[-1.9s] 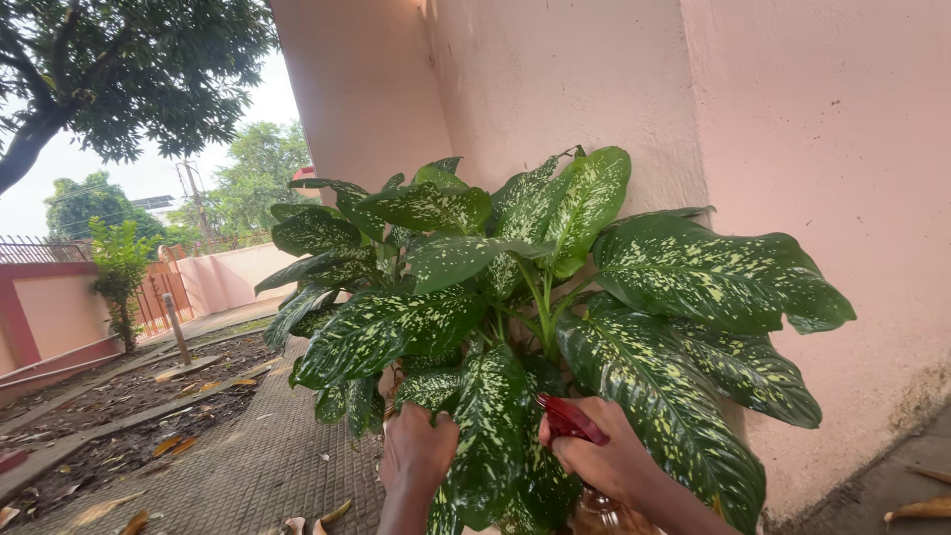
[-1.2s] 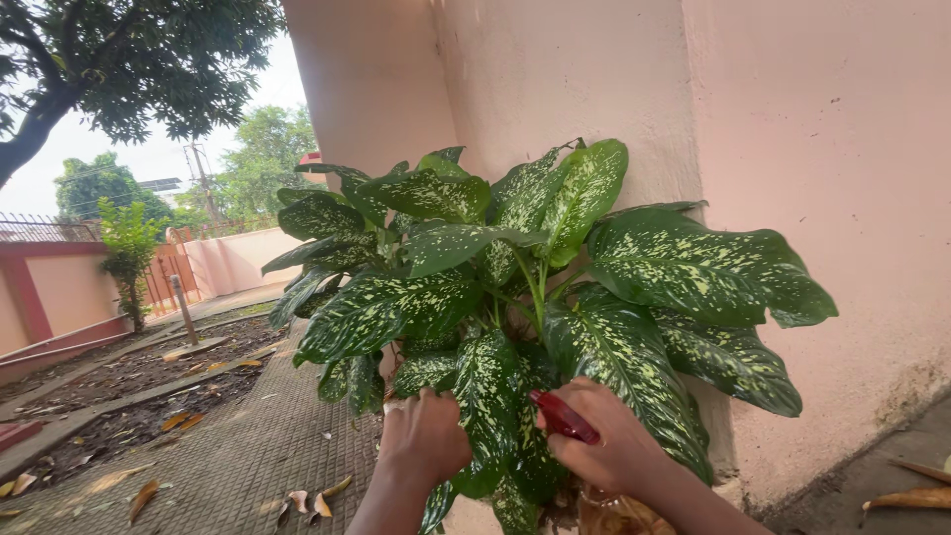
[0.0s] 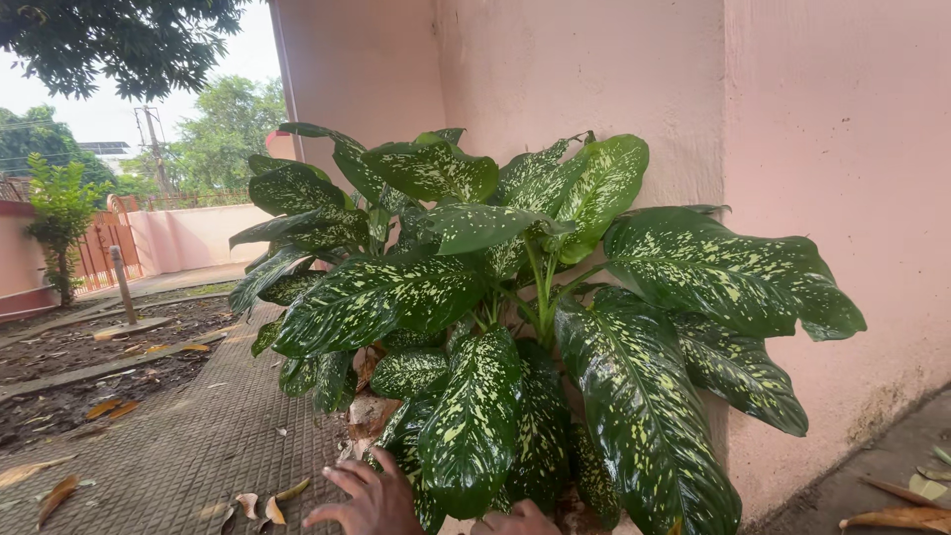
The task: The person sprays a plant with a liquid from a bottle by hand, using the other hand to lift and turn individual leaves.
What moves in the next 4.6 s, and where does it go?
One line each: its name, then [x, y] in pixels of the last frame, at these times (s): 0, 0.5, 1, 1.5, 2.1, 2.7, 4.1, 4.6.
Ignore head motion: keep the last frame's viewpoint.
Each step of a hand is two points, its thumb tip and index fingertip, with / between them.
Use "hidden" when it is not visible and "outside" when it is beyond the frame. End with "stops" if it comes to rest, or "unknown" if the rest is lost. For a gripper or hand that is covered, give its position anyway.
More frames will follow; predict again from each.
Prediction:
amber spray bottle with red trigger: [514, 527] outside outside outside outside outside outside outside
long speckled green leaf: [404, 450] [404, 450] [396, 464] [378, 505] [369, 523] [378, 528] outside [386, 533]
left hand: [408, 503]/[372, 448] [437, 500]/[399, 447] [415, 465]/[395, 460] [390, 429]/[379, 425] [388, 430]/[364, 434] [391, 433]/[384, 449] [396, 436]/[382, 434] [391, 436]/[382, 434]
right hand: [384, 533]/[397, 527] [456, 531]/[457, 523] outside/[483, 534] outside outside [482, 523]/[486, 522] outside outside

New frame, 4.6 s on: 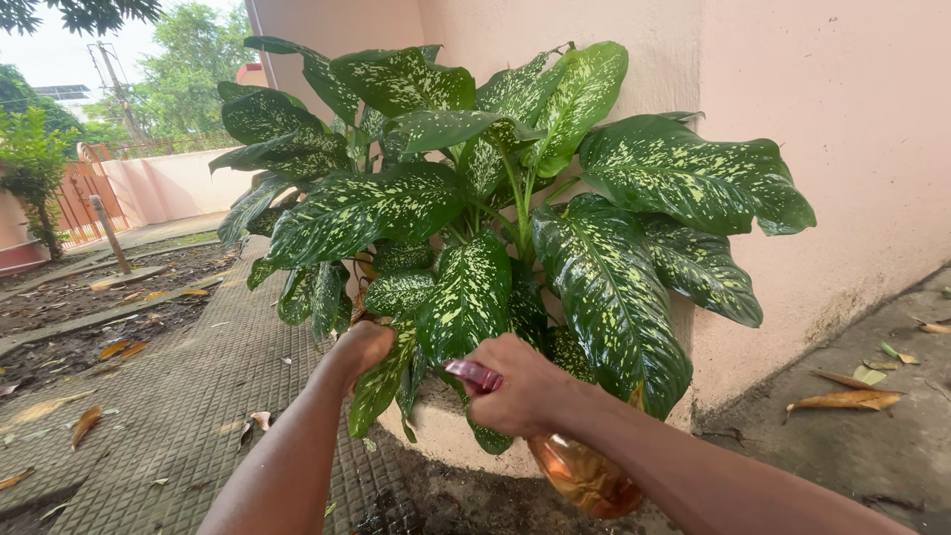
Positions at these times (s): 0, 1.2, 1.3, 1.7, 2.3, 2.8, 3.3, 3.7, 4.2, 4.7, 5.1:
amber spray bottle with red trigger: [557, 446] [642, 394] [645, 390] [665, 394] [661, 400] [628, 404] [596, 415] [570, 427] [591, 414] [598, 405] [582, 396]
left hand: [386, 335]/[379, 336] [438, 343]/[415, 297] [438, 345]/[414, 299] [433, 351]/[405, 307] [430, 350]/[412, 329] [434, 348]/[414, 344] [430, 334]/[422, 350] [430, 344]/[421, 358] [436, 356]/[417, 338] [432, 362]/[414, 336] [436, 353]/[414, 334]
right hand: [495, 403]/[496, 407] [574, 320]/[583, 315] [577, 314]/[586, 309] [583, 311]/[608, 319] [567, 327]/[601, 337] [545, 340]/[567, 341] [497, 343]/[524, 347] [500, 376]/[507, 388] [510, 359]/[529, 369] [514, 351]/[540, 361] [519, 334]/[517, 335]

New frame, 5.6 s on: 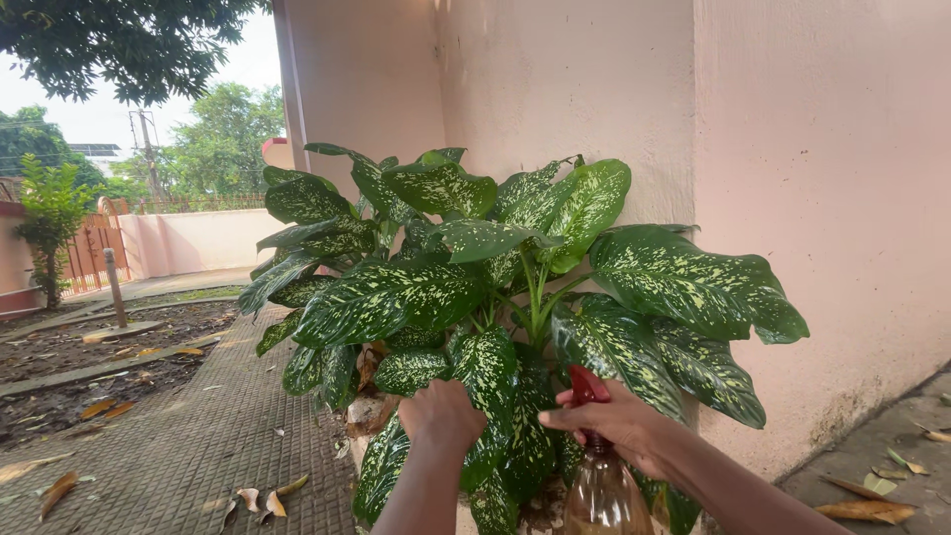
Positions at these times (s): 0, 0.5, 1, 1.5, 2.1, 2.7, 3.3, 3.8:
amber spray bottle with red trigger: [602, 473] [580, 478] [553, 485] [637, 428] [823, 494] [798, 492] [697, 424] [671, 404]
left hand: [468, 421]/[456, 428] [495, 414]/[475, 407] [504, 423]/[476, 409] [525, 429]/[504, 413] [538, 439]/[525, 427] [548, 438]/[536, 425] [553, 411]/[536, 356] [555, 368]/[538, 351]
right hand: [551, 410]/[567, 405] [547, 399]/[558, 409] [535, 469]/[541, 424] [591, 368]/[580, 340] [745, 423]/[730, 428] [723, 423]/[704, 420] [662, 383]/[640, 360] [649, 367]/[628, 353]

